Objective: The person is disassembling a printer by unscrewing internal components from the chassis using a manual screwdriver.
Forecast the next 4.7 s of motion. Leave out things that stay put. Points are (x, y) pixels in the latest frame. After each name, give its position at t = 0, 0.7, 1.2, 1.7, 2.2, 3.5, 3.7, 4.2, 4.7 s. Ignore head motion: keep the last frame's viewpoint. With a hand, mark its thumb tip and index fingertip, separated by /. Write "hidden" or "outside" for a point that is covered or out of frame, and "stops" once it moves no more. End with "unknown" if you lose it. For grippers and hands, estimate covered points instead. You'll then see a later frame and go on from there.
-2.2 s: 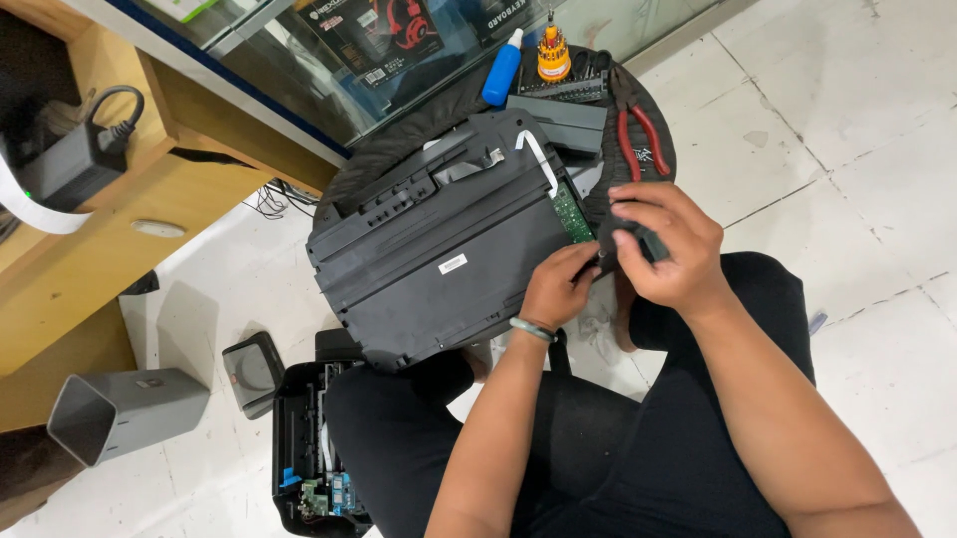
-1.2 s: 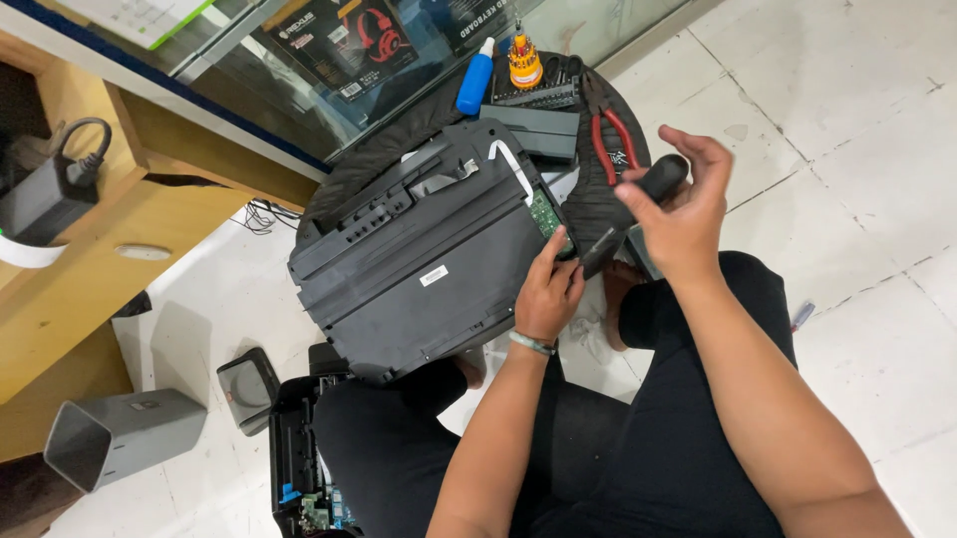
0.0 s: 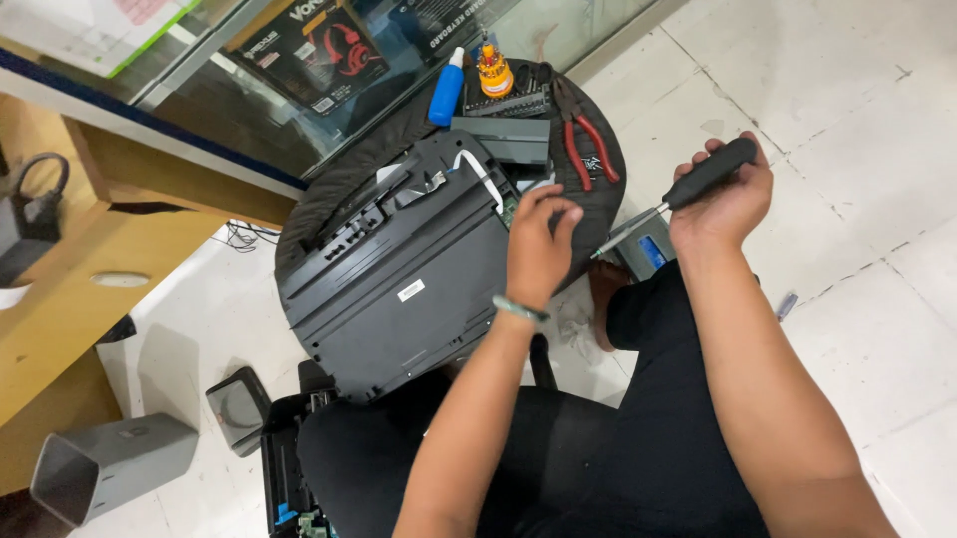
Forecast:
black-handled screwdriver: (682, 193) (664, 191) (661, 179) (648, 176) (459, 271) (472, 311) (465, 318) stops
left hand: (576, 207)/(572, 209) (594, 154)/(591, 161) (602, 160)/(591, 168) (454, 259)/(460, 244) (399, 385)/(404, 364) (483, 333)/(479, 311) (487, 327)/(486, 310) stops
right hand: (747, 164)/(747, 135) (709, 149)/(706, 129) (702, 138)/(700, 119) (693, 131)/(690, 107) (467, 243)/(460, 202) (497, 306)/(472, 277) (485, 315)/(460, 293) (480, 322)/(453, 300) (482, 325)/(457, 302)

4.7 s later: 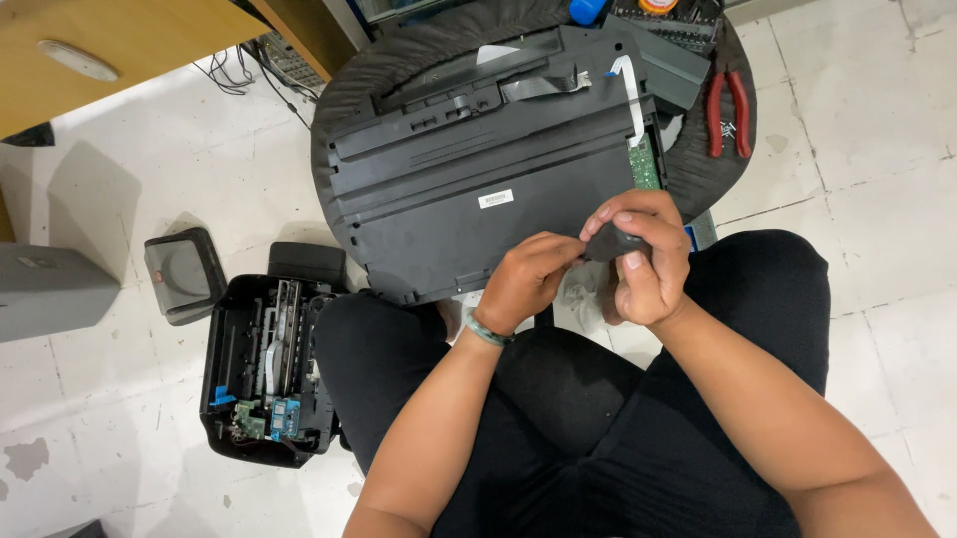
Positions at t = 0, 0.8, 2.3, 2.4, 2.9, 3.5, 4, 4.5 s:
black-handled screwdriver: (610, 242) (602, 262) (566, 279) (594, 286) (616, 287) (614, 267) (610, 280) (606, 287)
left hand: (574, 257)/(588, 245) (568, 261)/(586, 247) (583, 279)/(583, 236) (588, 293)/(592, 250) (599, 284)/(608, 252) (591, 287)/(598, 236) (598, 280)/(604, 246) (609, 296)/(604, 239)
right hand: (635, 252)/(617, 217) (607, 271)/(593, 240) (591, 315)/(567, 304) (618, 312)/(596, 317) (621, 329)/(609, 303) (612, 285)/(659, 259) (603, 303)/(627, 283) (599, 323)/(621, 285)

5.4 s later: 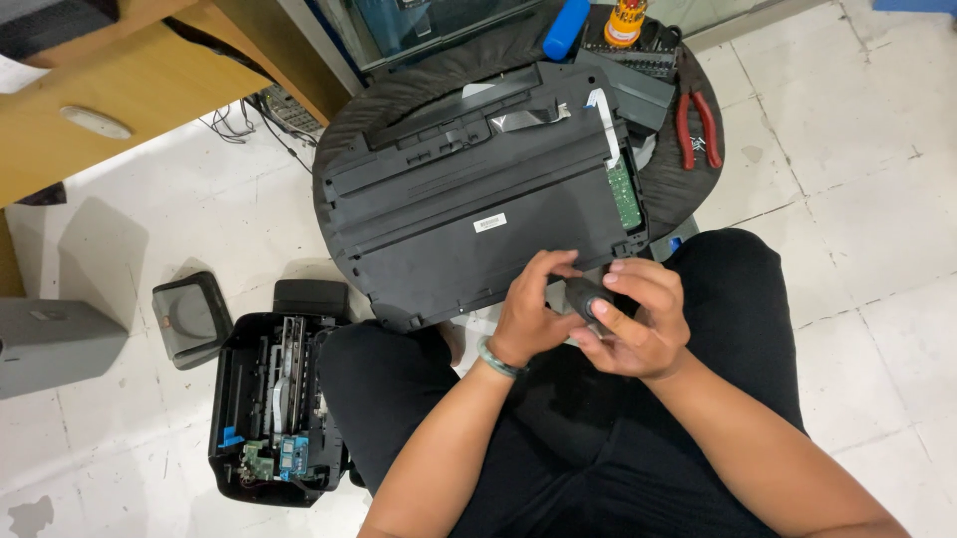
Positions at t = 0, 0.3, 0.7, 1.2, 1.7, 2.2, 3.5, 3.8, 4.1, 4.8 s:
black-handled screwdriver: (588, 296) (603, 287) (594, 292) (597, 292) (605, 292) (603, 299) (628, 280) (621, 282) (630, 276) (655, 259)
left hand: (600, 303)/(572, 255) (586, 294)/(601, 259) (601, 313)/(593, 252) (594, 298)/(584, 252) (585, 294)/(581, 240) (609, 319)/(595, 249) (558, 280)/(558, 275) (559, 281)/(555, 277) (560, 280)/(555, 279) (562, 278)/(560, 272)
right hand: (575, 331)/(590, 306) (594, 309)/(616, 281) (583, 317)/(605, 292) (584, 314)/(610, 298) (592, 310)/(618, 296) (594, 318)/(620, 313) (624, 288)/(662, 278) (641, 297)/(646, 285) (613, 280)/(666, 265) (648, 257)/(698, 229)

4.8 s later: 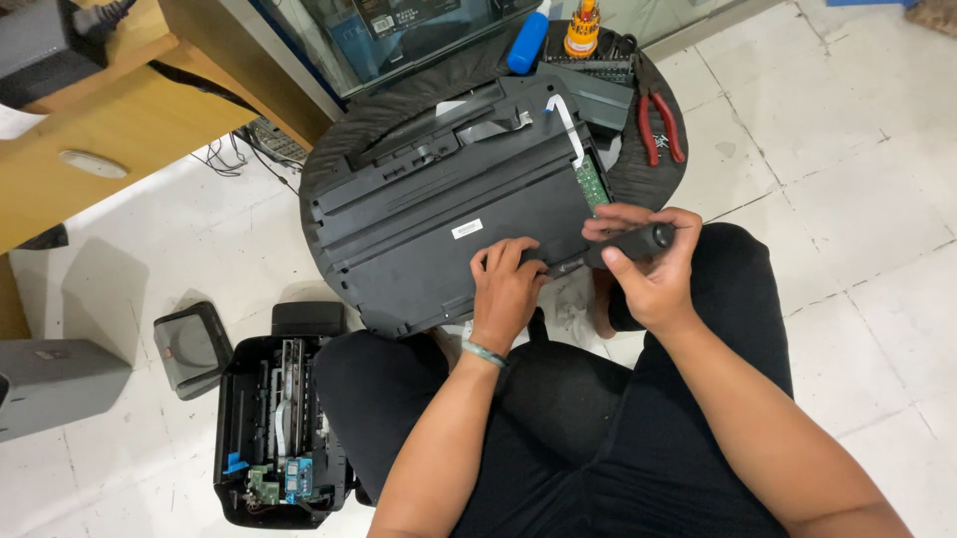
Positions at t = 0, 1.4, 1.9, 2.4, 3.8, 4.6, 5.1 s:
black-handled screwdriver: (616, 248) (566, 307) (672, 208) (665, 196) (412, 305) (422, 299) (409, 325)
left hand: (541, 278)/(539, 272) (527, 274)/(529, 245) (429, 265)/(421, 240) (466, 253)/(461, 245) (433, 323)/(431, 308) (437, 313)/(442, 313) (435, 323)/(441, 325)
right hand: (609, 247)/(653, 217) (541, 272)/(544, 265) (672, 148)/(678, 154) (669, 137)/(672, 142) (410, 269)/(391, 290) (421, 269)/(407, 291) (405, 312)/(396, 332)

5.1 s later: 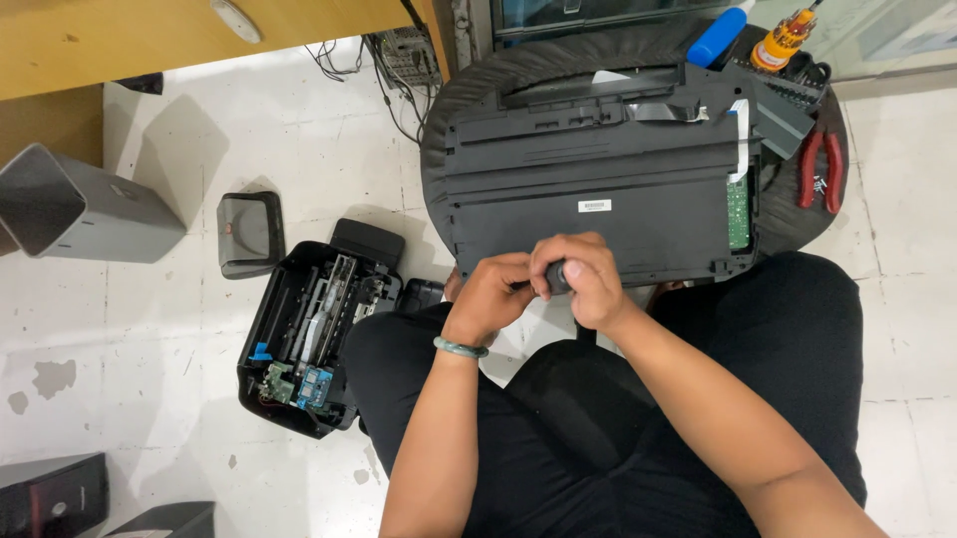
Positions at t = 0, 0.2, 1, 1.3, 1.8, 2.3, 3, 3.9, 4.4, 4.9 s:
black-handled screwdriver: (556, 276) (563, 295) (556, 293) (564, 296) hidden hidden hidden (566, 282) (564, 290) (567, 291)
left hand: (546, 286)/(554, 288) (548, 291)/(558, 291) (531, 287)/(556, 281) (538, 288)/(562, 285) (541, 287)/(552, 276) (562, 312)/(575, 268) (571, 306)/(560, 271) (564, 293)/(568, 256) (576, 314)/(575, 250) (564, 314)/(556, 262)
right hand: (563, 261)/(533, 279) (568, 285)/(536, 301) (565, 287)/(543, 281) (548, 302)/(578, 294) (548, 320)/(537, 271) (539, 314)/(519, 257) (526, 321)/(514, 256) (557, 295)/(565, 280) (554, 305)/(564, 291) (556, 312)/(567, 300)

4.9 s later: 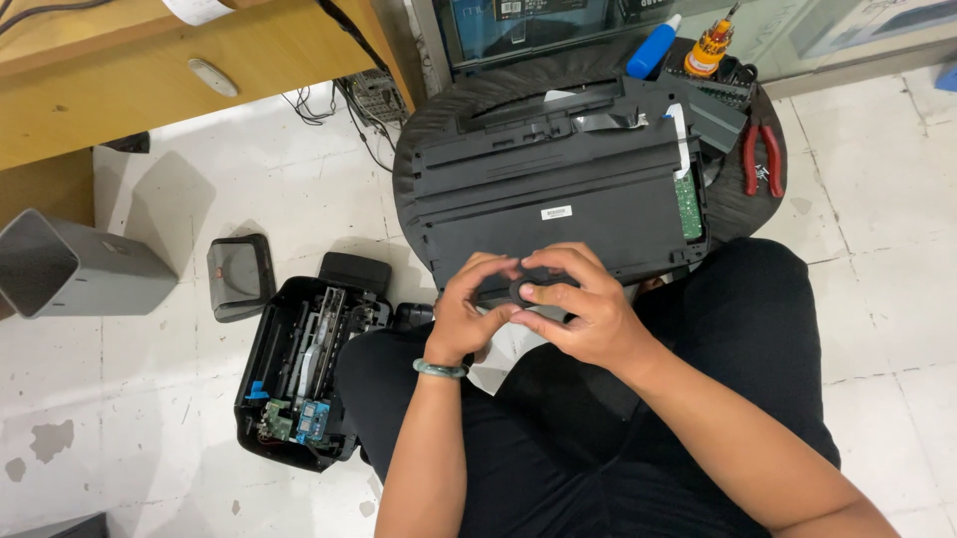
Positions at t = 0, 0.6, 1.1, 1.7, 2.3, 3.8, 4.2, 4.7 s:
left hand: (528, 311)/(517, 264) (548, 316)/(529, 281) (541, 310)/(526, 265) (547, 309)/(518, 269) (547, 312)/(524, 251) (535, 307)/(529, 267) (533, 308)/(542, 262) (549, 319)/(536, 248)
right hand: (515, 307)/(523, 295) (499, 319)/(506, 307) (519, 298)/(529, 288) (499, 311)/(505, 301) (503, 306)/(511, 296) (525, 300)/(531, 290) (518, 300)/(525, 295) (511, 313)/(520, 306)

